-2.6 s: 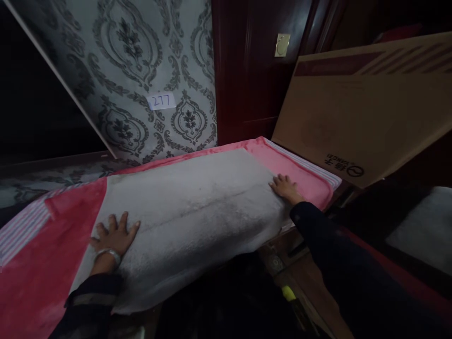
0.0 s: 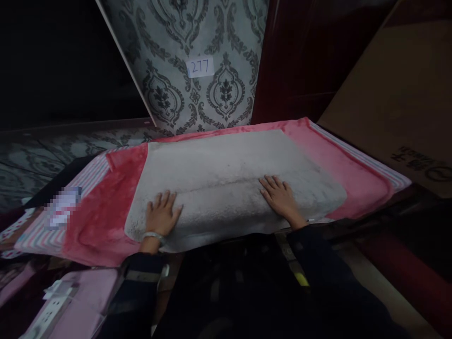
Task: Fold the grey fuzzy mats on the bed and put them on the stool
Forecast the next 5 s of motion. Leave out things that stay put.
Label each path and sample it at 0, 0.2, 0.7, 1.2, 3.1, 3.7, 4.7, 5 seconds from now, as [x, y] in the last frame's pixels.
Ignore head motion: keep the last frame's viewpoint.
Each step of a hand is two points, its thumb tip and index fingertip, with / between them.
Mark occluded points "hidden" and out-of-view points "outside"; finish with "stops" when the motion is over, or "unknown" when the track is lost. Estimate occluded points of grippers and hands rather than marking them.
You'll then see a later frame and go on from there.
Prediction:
left hand: [180, 206]/[176, 193] [158, 207]/[153, 196] [155, 205]/[150, 196] [155, 203]/[151, 196] [170, 155]/[166, 150] [180, 158]/[174, 153] [182, 171]/[177, 163] [181, 172]/[174, 163]
right hand: [262, 190]/[259, 180] [276, 186]/[275, 177] [255, 197]/[250, 185] [313, 177]/[314, 171] unknown

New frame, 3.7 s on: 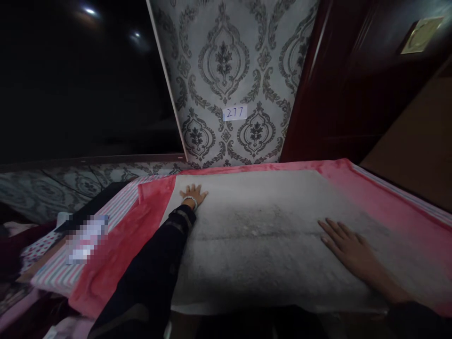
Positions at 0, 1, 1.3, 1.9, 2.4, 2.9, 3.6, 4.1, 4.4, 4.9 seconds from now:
left hand: [207, 191]/[201, 185] [208, 207]/[204, 197] [207, 208]/[200, 196] [207, 208]/[201, 197] [204, 205]/[199, 195] [205, 203]/[201, 194] [170, 233]/[169, 221] [173, 257]/[171, 243] [208, 273]/[205, 249] [174, 261]/[170, 244]
right hand: [323, 238]/[317, 222] [247, 188]/[246, 181] [211, 201]/[206, 193] [235, 192]/[231, 185] [281, 198]/[277, 188] [316, 215]/[312, 203] [367, 239]/[366, 229] [375, 245]/[369, 233] [328, 253]/[321, 234] [324, 255]/[319, 237]

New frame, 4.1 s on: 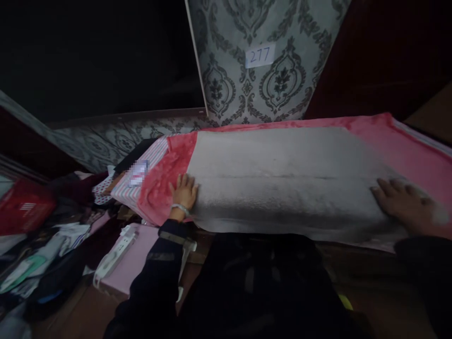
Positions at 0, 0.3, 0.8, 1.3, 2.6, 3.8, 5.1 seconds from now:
left hand: [198, 186]/[195, 179] [224, 197]/[222, 184] [198, 189]/[194, 180] [244, 192]/[241, 179] [253, 192]/[248, 178] [195, 207]/[201, 184] [250, 173]/[248, 161]
right hand: [374, 185]/[374, 179] [327, 189]/[325, 178] [323, 191]/[322, 180] [278, 194]/[276, 181] [313, 188]/[312, 177] [316, 191]/[316, 180] [302, 183]/[301, 173]

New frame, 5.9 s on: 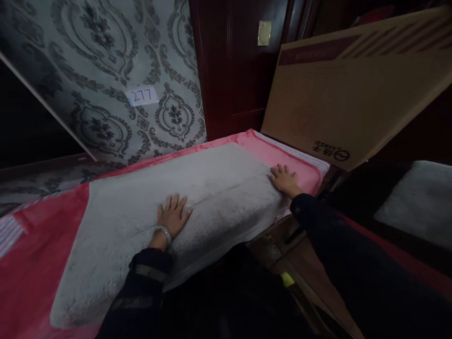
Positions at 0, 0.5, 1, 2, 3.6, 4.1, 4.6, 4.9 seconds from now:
left hand: [189, 210]/[185, 198] [190, 210]/[185, 199] [189, 209]/[185, 198] [234, 224]/[228, 203] [111, 227]/[104, 220] [120, 208]/[111, 205] [137, 228]/[133, 216] [113, 253]/[107, 238]
right hand: [266, 176]/[267, 170] [266, 185]/[267, 178] [245, 198]/[239, 190] [254, 191]/[252, 182] unknown

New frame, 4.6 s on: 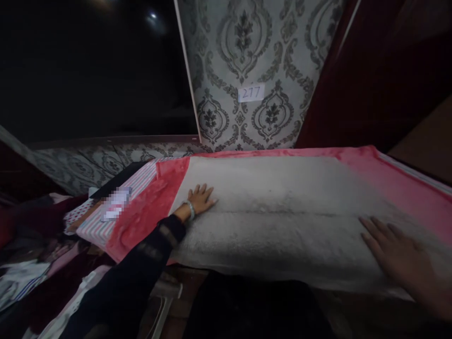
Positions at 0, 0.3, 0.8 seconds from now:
left hand: [213, 202]/[211, 190] [195, 211]/[193, 198] [259, 250]/[260, 224]
right hand: [363, 237]/[359, 212] [364, 232]/[357, 216] [333, 232]/[329, 213]

